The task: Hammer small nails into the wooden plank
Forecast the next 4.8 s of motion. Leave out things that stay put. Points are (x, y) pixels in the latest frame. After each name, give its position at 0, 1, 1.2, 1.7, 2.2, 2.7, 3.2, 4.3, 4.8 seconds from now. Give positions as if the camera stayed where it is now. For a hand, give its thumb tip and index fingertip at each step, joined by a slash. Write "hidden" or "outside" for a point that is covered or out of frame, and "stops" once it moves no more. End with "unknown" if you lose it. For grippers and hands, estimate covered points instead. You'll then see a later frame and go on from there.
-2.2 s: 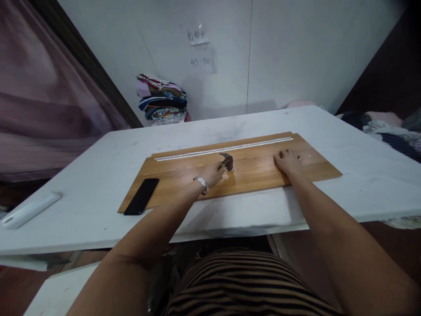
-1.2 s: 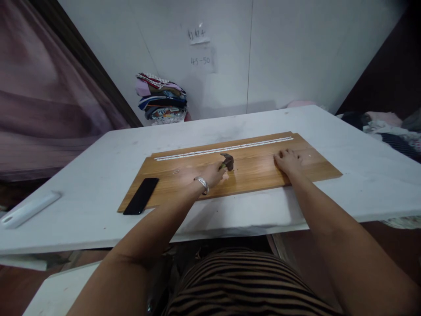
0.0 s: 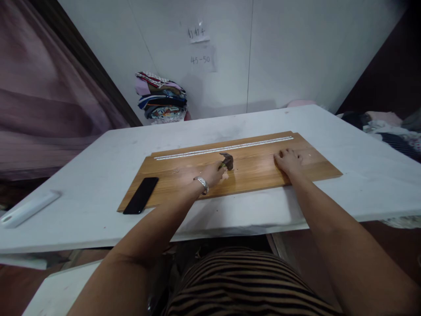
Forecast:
claw hammer with yellow and black handle: (226, 162) (226, 161) (226, 160) (227, 161) (226, 162) (227, 162) (227, 161) (227, 161) (220, 171)
left hand: (225, 168)/(226, 171) (226, 166)/(226, 170) (225, 166)/(226, 169) (226, 167)/(226, 171) (226, 168)/(226, 171) (226, 168)/(226, 171) (226, 167)/(226, 171) (227, 167)/(227, 169) (230, 148)/(230, 160)

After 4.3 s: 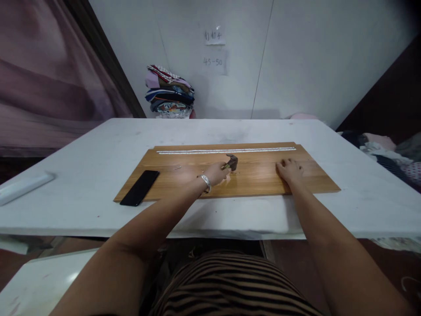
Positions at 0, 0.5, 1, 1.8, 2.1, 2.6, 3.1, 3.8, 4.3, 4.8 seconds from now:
claw hammer with yellow and black handle: (231, 163) (222, 172) (251, 170) (247, 158) (247, 164) stops
left hand: (230, 170)/(230, 172) (235, 151)/(234, 162) (251, 149)/(256, 156) (204, 158)/(209, 155) (209, 158)/(207, 154) stops
right hand: (280, 163)/(281, 164) (278, 159)/(277, 157) (237, 155)/(237, 153) (240, 163)/(239, 163) (241, 168)/(238, 170) (242, 173)/(241, 176) stops

